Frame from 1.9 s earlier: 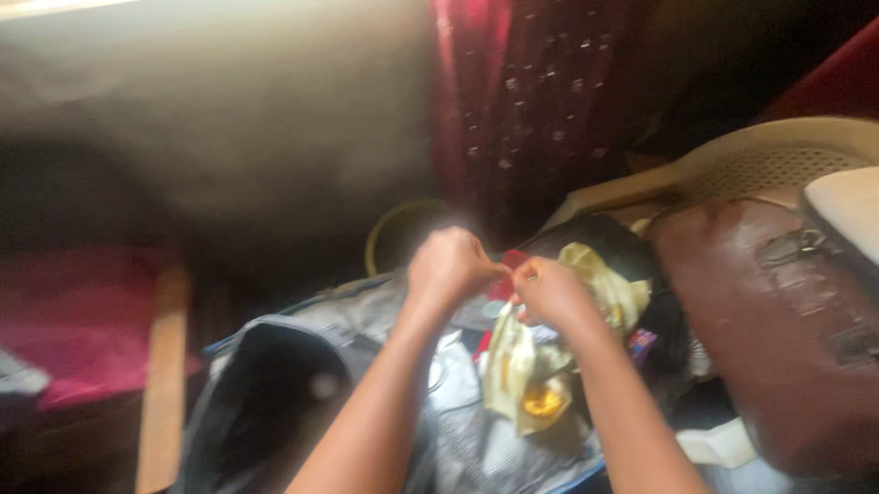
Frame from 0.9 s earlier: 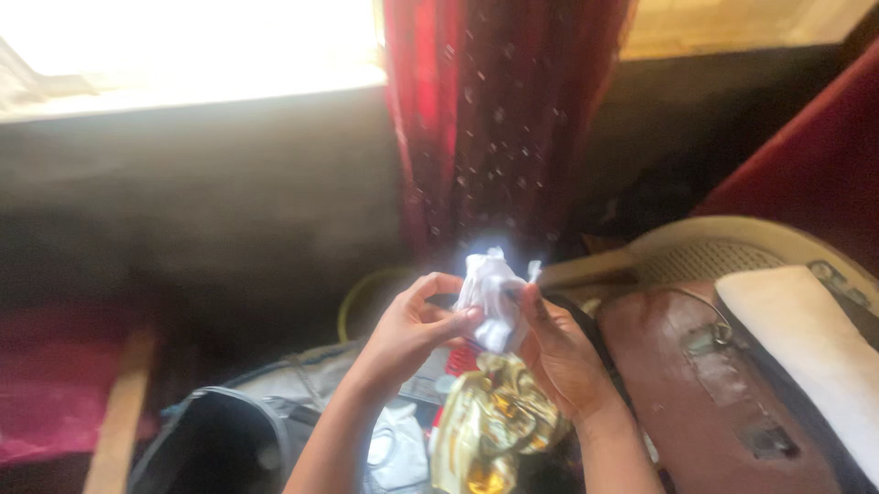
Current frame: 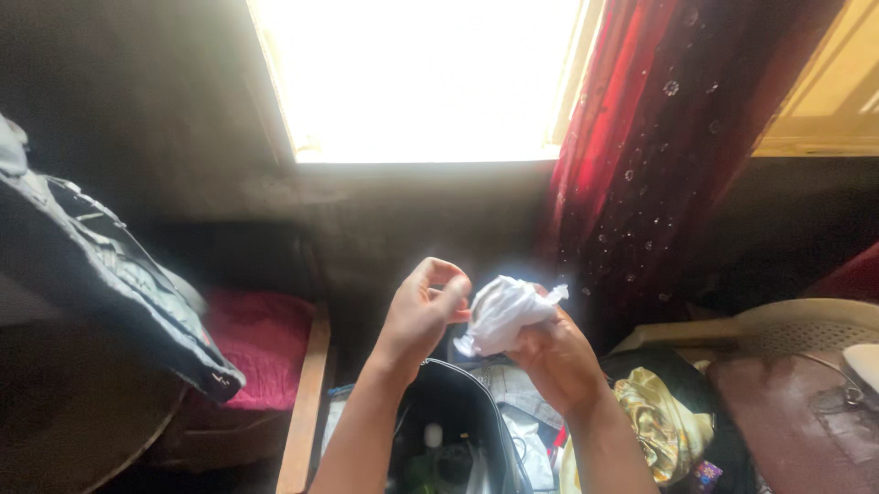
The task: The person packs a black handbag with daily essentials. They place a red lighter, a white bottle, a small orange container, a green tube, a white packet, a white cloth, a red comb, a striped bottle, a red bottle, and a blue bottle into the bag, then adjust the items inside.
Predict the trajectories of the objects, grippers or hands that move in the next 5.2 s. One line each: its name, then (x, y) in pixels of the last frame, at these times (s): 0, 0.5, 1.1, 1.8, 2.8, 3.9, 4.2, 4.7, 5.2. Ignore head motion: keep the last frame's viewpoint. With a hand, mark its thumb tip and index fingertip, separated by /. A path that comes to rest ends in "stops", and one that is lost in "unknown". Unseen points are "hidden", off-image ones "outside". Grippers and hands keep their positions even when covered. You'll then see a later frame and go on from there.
white cloth: (505, 312) (473, 298) (473, 329) (470, 321) (466, 326) (417, 326) hidden hidden hidden
black handbag: (453, 432) (453, 432) (453, 432) (453, 432) (453, 432) (434, 469) (437, 408) (437, 387) (368, 348)
left hand: (472, 272)/(475, 277) (465, 293)/(441, 272) (456, 308)/(448, 297) (443, 313)/(440, 298) (455, 314)/(435, 275) (389, 303)/(381, 308) (388, 383)/(373, 379) (391, 373)/(378, 365) (513, 279)/(503, 280)
right hand: (521, 309)/(496, 288) (521, 285)/(485, 282) (507, 328)/(498, 338) (472, 346)/(482, 331) (468, 308)/(460, 283) (419, 329)/(422, 309) (400, 388)/(427, 384) (400, 417)/(413, 408) (521, 287)/(513, 285)

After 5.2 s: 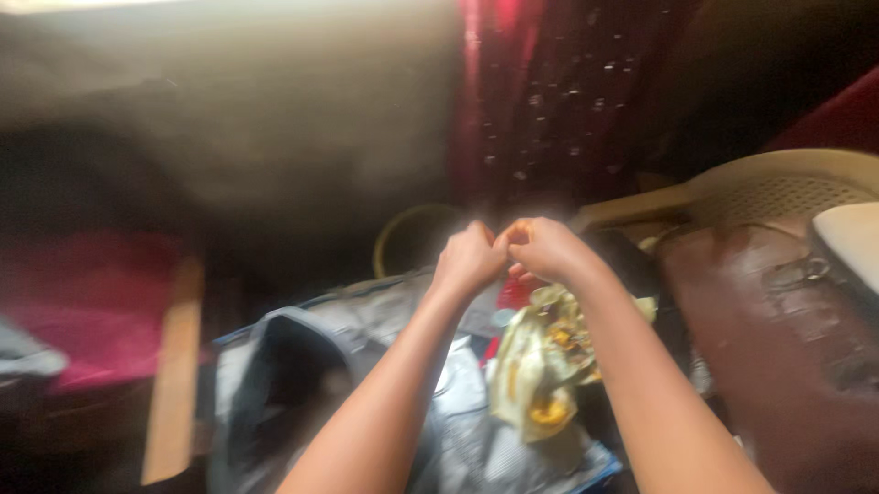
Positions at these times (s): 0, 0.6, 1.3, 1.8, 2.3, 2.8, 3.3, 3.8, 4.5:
small red perfume bottle with gold cap: hidden hidden (560, 255) (366, 283) outside outside outside outside (338, 423)
black handbag: (302, 398) (302, 398) (302, 398) (302, 398) (302, 398) (302, 398) (302, 398) (302, 398) outside
left hand: (499, 243)/(487, 241) (513, 268)/(511, 267) (561, 233)/(567, 252) (306, 268)/(380, 265) (230, 485)/(220, 449) (211, 425)/(252, 460) outside (279, 477)/(294, 456) (312, 431)/(308, 415)
right hand: (511, 250)/(500, 246) (520, 288)/(520, 287) (564, 254)/(571, 243) (361, 308)/(361, 269) outside/(266, 430) outside/(340, 460) outside outside/(382, 476) (329, 398)/(327, 396)

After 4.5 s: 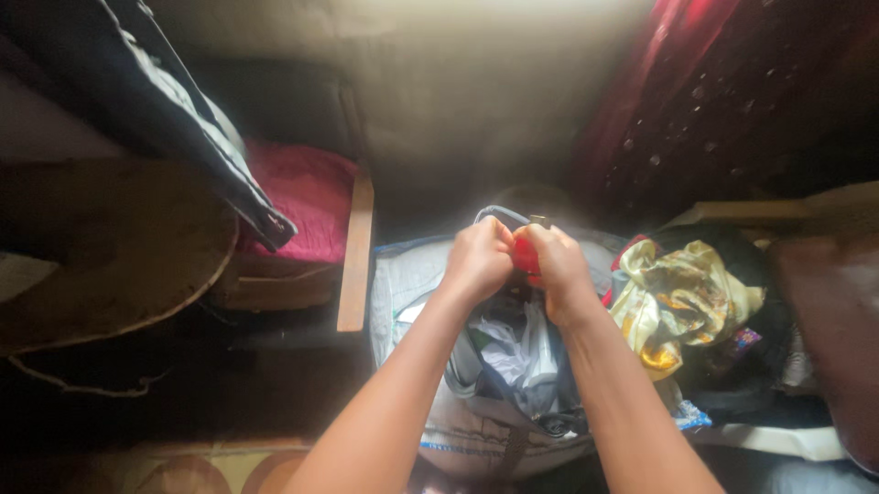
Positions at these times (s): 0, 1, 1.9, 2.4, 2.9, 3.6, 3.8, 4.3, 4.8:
red and white striped bottle with gold cap: hidden hidden hidden hidden hidden (618, 254) (637, 190) (600, 149) (554, 205)
black handbag: (511, 329) (508, 284) (523, 288) (509, 276) (530, 340) stops
left hand: (508, 251)/(505, 242) (514, 316)/(508, 317) (511, 236)/(509, 240) (537, 214)/(520, 229) (631, 201)/(621, 204) (624, 220)/(613, 226) (637, 136)/(618, 149) (653, 123)/(625, 114) (586, 235)/(549, 204)
right hand: (529, 230)/(520, 235) (518, 257)/(516, 259) (513, 254)/(515, 254) (497, 259)/(499, 260) (598, 246)/(588, 239) (629, 239)/(632, 236) (658, 174)/(677, 173) (646, 171)/(607, 179) (562, 131)/(562, 119)

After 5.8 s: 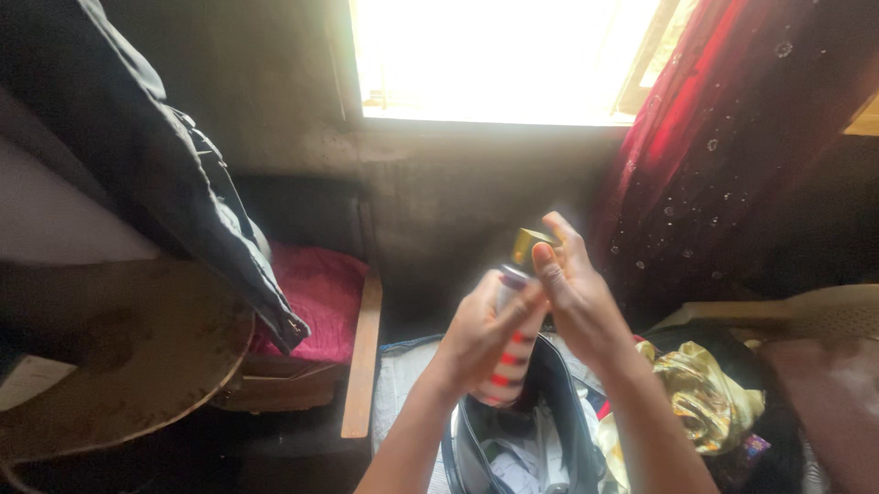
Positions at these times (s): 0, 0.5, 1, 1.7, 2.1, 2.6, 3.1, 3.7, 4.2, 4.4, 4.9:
red and white striped bottle with gold cap: (512, 333) (525, 319) (536, 331) hidden hidden (474, 381) stops
cola bottle with red cap and label: hidden hidden hidden hidden hidden hidden hidden hidden (670, 313) (666, 308) (679, 289)
yellow patterned satin scarf: (694, 401) (694, 401) (694, 401) (694, 401) (694, 401) (694, 401) (694, 401) (636, 272) (589, 332) (602, 359) (602, 359)
black handbag: (522, 429) (522, 429) (518, 415) (531, 379) (548, 350) (502, 361) (397, 297) stops
left hand: (532, 289)/(525, 291) (505, 216)/(487, 240) (493, 262)/(489, 263) (499, 335)/(502, 313) (501, 300)/(519, 268) (500, 257)/(482, 253) (593, 243)/(592, 244) (582, 294)/(568, 298) (591, 281)/(586, 274) (636, 244)/(618, 245) (667, 239)/(647, 242)
right hand: (540, 251)/(549, 226) (512, 304)/(516, 275) (530, 277)/(529, 275) (473, 358)/(507, 349) (481, 344)/(498, 334) (528, 267)/(531, 261) (599, 279)/(601, 273) (615, 217)/(609, 231) (683, 293)/(699, 291) (659, 288)/(684, 275) (668, 282)/(689, 265)

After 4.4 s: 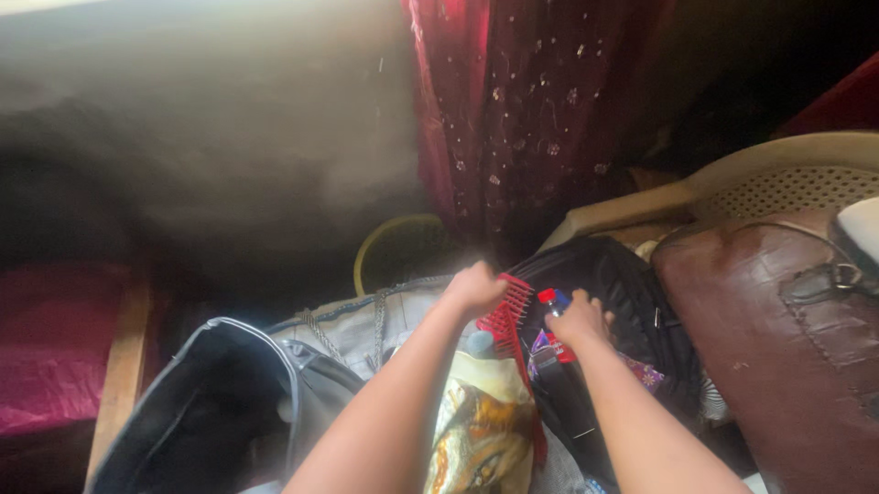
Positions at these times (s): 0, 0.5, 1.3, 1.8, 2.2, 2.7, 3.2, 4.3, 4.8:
cola bottle with red cap and label: (562, 343) (569, 327) (188, 471) outside outside (320, 445) (334, 406) (336, 471) (336, 471)
black handbag: (220, 414) (220, 414) (220, 414) (328, 486) (338, 480) outside (337, 458) outside outside
left hand: (503, 281)/(487, 278) (537, 273)/(520, 271) outside/(130, 434) outside/(193, 468) (232, 486)/(223, 469) (249, 445)/(243, 425) (340, 448)/(329, 449) outside/(182, 474) (239, 444)/(229, 427)
right hand: (549, 320)/(581, 292) (553, 320)/(578, 289) outside/(218, 382) outside/(212, 438) outside/(341, 450) (297, 461)/(339, 432) (336, 447)/(334, 443) (292, 446)/(302, 441) outside/(255, 452)

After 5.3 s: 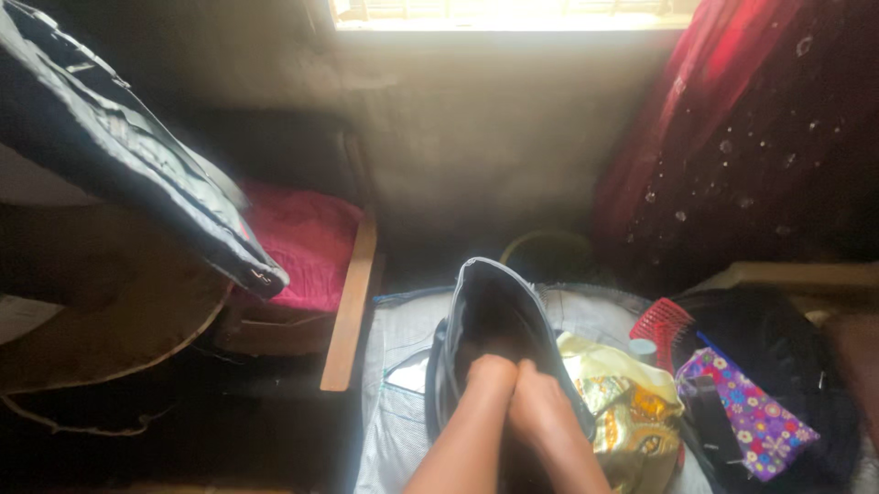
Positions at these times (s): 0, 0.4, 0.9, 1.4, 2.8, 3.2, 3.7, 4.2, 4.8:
black handbag: (501, 370) (514, 380) (392, 317) (392, 317) (392, 317) (392, 317) (510, 408) (648, 322) (648, 322)
blue pens: (711, 346) (711, 346) (711, 346) hidden (551, 393) (517, 389) hidden hidden hidden
red plastic comb: (662, 327) (662, 327) (662, 327) (662, 327) (662, 327) (662, 327) (662, 327) (662, 327) (704, 365)
left hand: (509, 362)/(501, 358) (551, 343)/(534, 335) (703, 319)/(693, 323) (691, 327)/(675, 333) (531, 404)/(541, 382) (530, 395)/(510, 396) (507, 391)/(501, 390) (682, 295)/(668, 294) (706, 372)/(693, 373)
right hand: (511, 383)/(528, 368) (568, 382)/(555, 346) (717, 346)/(719, 336) (694, 339)/(690, 334) (538, 386)/(549, 379) (536, 387)/(542, 386) (516, 429)/(529, 414) (661, 363)/(649, 360) (690, 418)/(708, 400)

